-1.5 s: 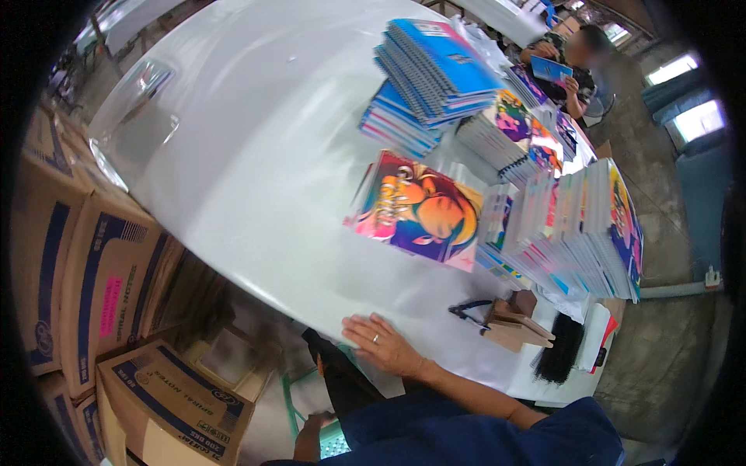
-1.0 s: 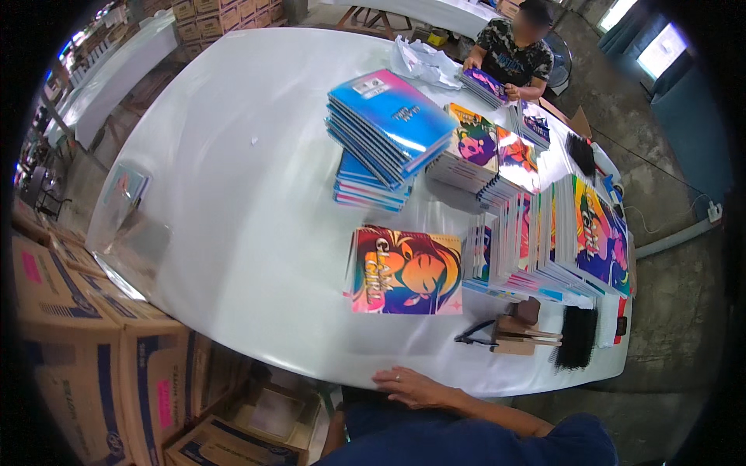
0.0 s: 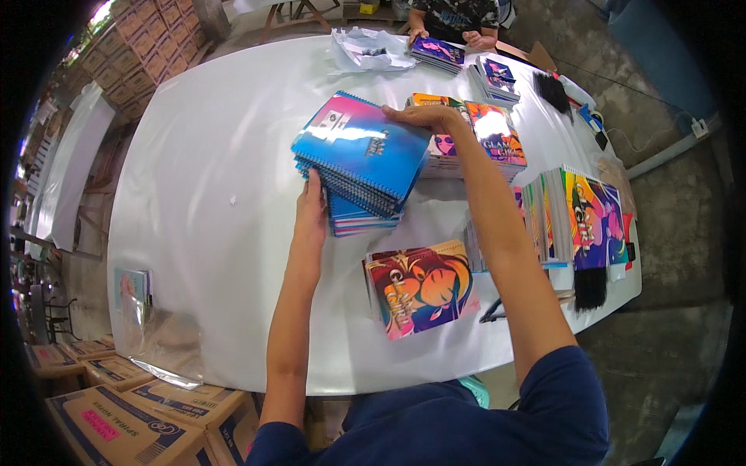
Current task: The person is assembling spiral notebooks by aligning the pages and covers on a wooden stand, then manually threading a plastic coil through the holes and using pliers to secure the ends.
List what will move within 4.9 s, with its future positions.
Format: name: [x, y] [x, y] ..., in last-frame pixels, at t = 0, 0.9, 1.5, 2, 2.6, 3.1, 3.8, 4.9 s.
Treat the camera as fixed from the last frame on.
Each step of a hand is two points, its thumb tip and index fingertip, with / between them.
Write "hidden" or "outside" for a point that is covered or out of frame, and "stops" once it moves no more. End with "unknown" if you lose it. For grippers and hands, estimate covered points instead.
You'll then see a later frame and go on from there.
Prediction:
stack of blue spiral notebooks: [364, 151] [371, 163] [333, 170] [204, 196] [196, 199] [194, 190] [194, 190] [203, 199]
stack of blue spiral notebooks: [361, 214] [361, 214] [361, 214] [361, 214] [361, 214] [361, 214] [366, 181] [312, 175]
left hand: [309, 171]/[322, 177] [302, 160]/[313, 158] [258, 156]/[292, 151] [167, 183]/[188, 181] [165, 191]/[157, 183] [303, 215]/[285, 172] [378, 235]/[398, 223] [161, 206]/[177, 208]
right hand: [380, 112]/[389, 126] [398, 113]/[394, 138] [378, 137]/[361, 167] [230, 170]/[228, 200] [233, 175]/[235, 151] [402, 153]/[414, 155] [354, 135]/[368, 141] [351, 156]/[344, 175]

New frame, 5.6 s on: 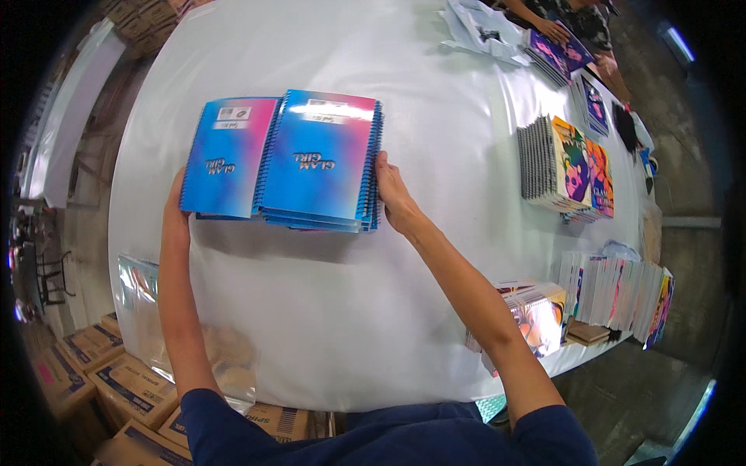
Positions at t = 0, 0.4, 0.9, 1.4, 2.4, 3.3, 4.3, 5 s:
stack of blue spiral notebooks: [228, 158] [225, 152] [404, 226] stops
stack of blue spiral notebooks: [321, 160] [333, 149] stops
teal plastic stool: [492, 408] [492, 408] [504, 414] [527, 397] hidden hidden hidden hidden
blue-handled pliers: hidden hidden [551, 338] [551, 338] [582, 359] [593, 355] stops
Glam Girl notebook with blue back: [533, 324] [533, 324] [533, 324] [533, 324] [516, 323] [588, 361] [564, 355] [567, 356]
left hand: [196, 159]/[211, 161] [171, 168]/[181, 165] [248, 251]/[228, 238] [473, 322]/[442, 298] [463, 331]/[451, 307] [560, 354]/[565, 331] [531, 348]/[518, 318] [555, 360]/[570, 352]
right hand: [381, 150]/[363, 166] [368, 244]/[375, 226] [488, 406]/[487, 406] [538, 367]/[536, 358] [578, 362]/[579, 356] [574, 342]/[585, 320] [553, 341]/[563, 328] [613, 295]/[614, 290]

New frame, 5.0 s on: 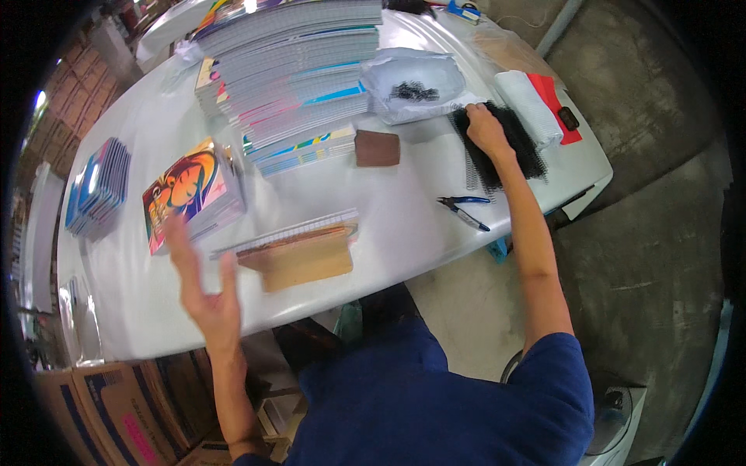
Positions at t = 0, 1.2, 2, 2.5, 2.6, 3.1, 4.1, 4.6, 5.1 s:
Glam Girl notebook with blue back: [289, 238] [276, 240] [292, 253] [292, 253] [292, 253] [285, 258] [290, 263] stops
black plastic spiral coil: [471, 126] [384, 198] [393, 184] [392, 221] [393, 221] [397, 227] [397, 247] [395, 238] [375, 238]
brown rubber pad: [377, 148] [377, 148] [377, 148] [377, 148] [377, 148] [377, 148] [369, 182] [369, 238] [341, 240]
left hand: [229, 255]/[180, 218] [337, 223]/[327, 176] [219, 218]/[171, 243] [275, 267]/[222, 233] [333, 257]/[304, 208] [348, 246]/[338, 202] [365, 271]/[361, 214] [343, 257]/[300, 191] [319, 258]/[271, 198]
right hand: [466, 120]/[464, 114] [374, 211]/[365, 198] [382, 198]/[371, 184] [375, 234]/[360, 225] [376, 233]/[360, 224] [375, 237]/[364, 226] [390, 203]/[364, 168] [397, 235]/[354, 227] [360, 230]/[328, 226]

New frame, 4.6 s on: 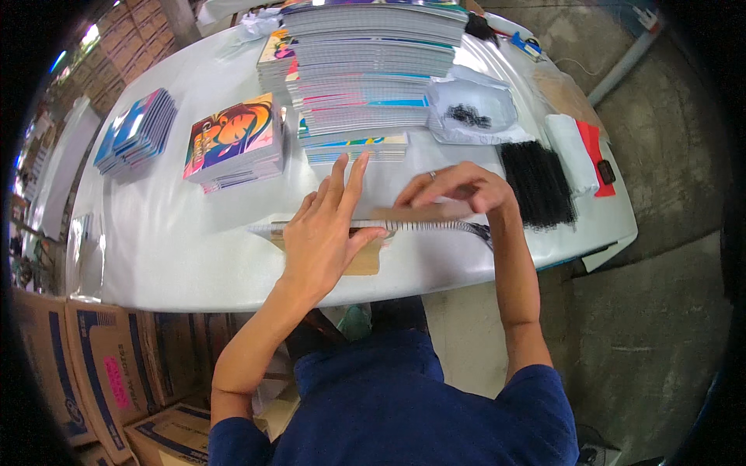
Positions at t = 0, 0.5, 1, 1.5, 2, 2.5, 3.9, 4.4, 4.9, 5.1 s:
blue-handled pliers: [481, 232] [481, 232] [481, 232] [481, 232] [481, 232] [481, 232] [491, 226] [386, 289] [380, 285] [377, 279]
Glam Girl notebook with blue back: [326, 228] [327, 228] [325, 227] [325, 225] [330, 224] [335, 223] [342, 228] [335, 216] [331, 214] [300, 226]
black plastic spiral coil: [441, 226] [421, 222] [409, 219] [391, 214] [372, 213] [344, 214] [381, 248] [382, 220] [379, 219] [341, 226]
brown rubber pad: [422, 212] [394, 210] [366, 204] [342, 203] [323, 200] [319, 189] [362, 180] stops
left hand: [384, 235]/[364, 153] [359, 231]/[334, 153] [344, 229]/[317, 153] [325, 231]/[292, 160] [299, 223]/[231, 186] [291, 220]/[243, 187] [348, 288]/[341, 236] [365, 264]/[371, 220] [356, 263]/[370, 223] [297, 259]/[308, 216]
right hand: [448, 218]/[404, 205] [412, 205]/[378, 200] [391, 196]/[364, 191] [369, 197]/[347, 194] [339, 196]/[331, 196] [333, 192]/[317, 190] [488, 237]/[492, 215] [389, 309]/[387, 276] [389, 306]/[377, 287] [394, 280]/[376, 267]

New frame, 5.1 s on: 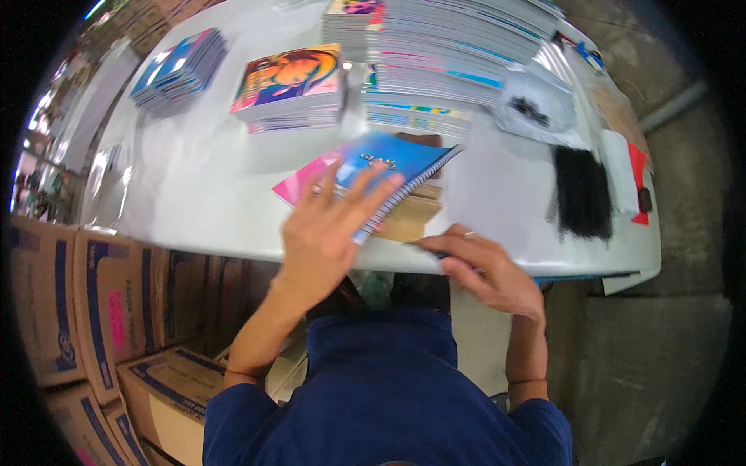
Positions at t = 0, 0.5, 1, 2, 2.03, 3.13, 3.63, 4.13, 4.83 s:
blue-handled pliers: [436, 252] [498, 182] [514, 181] stops
Glam Girl notebook with blue back: [366, 179] [246, 203] stops
Glam Girl notebook with blue back: [288, 77] [288, 77] [293, 80] [400, 180] [397, 184] [404, 185] [389, 184] stops
black plastic spiral coil: [408, 189] [275, 205] stops
black plastic spiral coil: hidden hidden hidden hidden hidden [520, 170] [508, 205] stops
left hand: [352, 215]/[378, 171] [254, 261]/[263, 209] [309, 109]/[315, 76] [348, 173]/[352, 137] [344, 173]/[345, 136] [458, 209]/[461, 143] [456, 204]/[472, 170] [452, 210]/[473, 175] [452, 214]/[482, 172]
right hand: [448, 257]/[431, 239] [502, 187]/[506, 172] [425, 152]/[422, 146] [446, 218]/[446, 204] [442, 221]/[443, 206] [514, 176]/[506, 160] [496, 209]/[484, 195] [491, 204]/[478, 188] [494, 208]/[481, 193]

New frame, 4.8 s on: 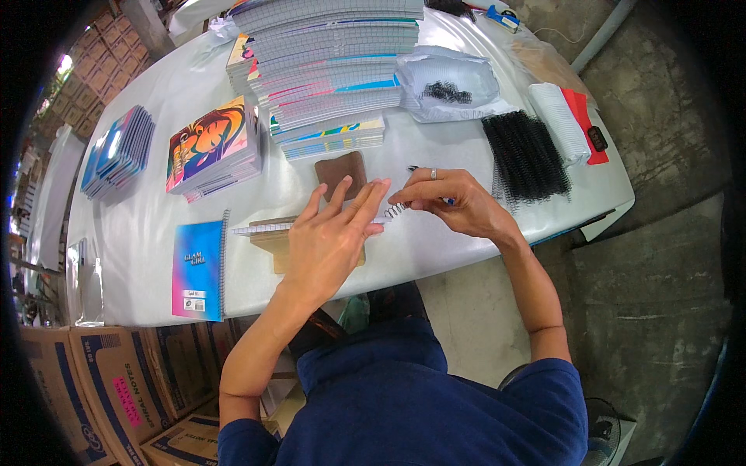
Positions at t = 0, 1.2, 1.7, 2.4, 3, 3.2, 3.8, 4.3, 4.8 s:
black plastic spiral coil: [429, 200] [439, 208] [456, 212] [430, 228] [413, 214] [406, 204] [417, 219] [398, 210] [393, 209]
brown rubber pad: [340, 172] [340, 172] [340, 172] [342, 176] [398, 195] [381, 193] [363, 202] [341, 195] [331, 197]
left hand: [375, 229]/[387, 180] [372, 215]/[381, 158] [380, 220]/[386, 173] [405, 243]/[406, 184] [373, 227]/[343, 149] [366, 222]/[339, 146] [354, 230]/[321, 150] [328, 226]/[291, 153] [328, 226]/[286, 152]
right hand: [415, 210]/[395, 200] [405, 216]/[404, 200] [387, 220]/[395, 206] [357, 196]/[337, 178] [434, 205]/[386, 196] [399, 195]/[374, 189] [379, 202]/[355, 197] [366, 193]/[352, 189] [339, 201]/[338, 194]

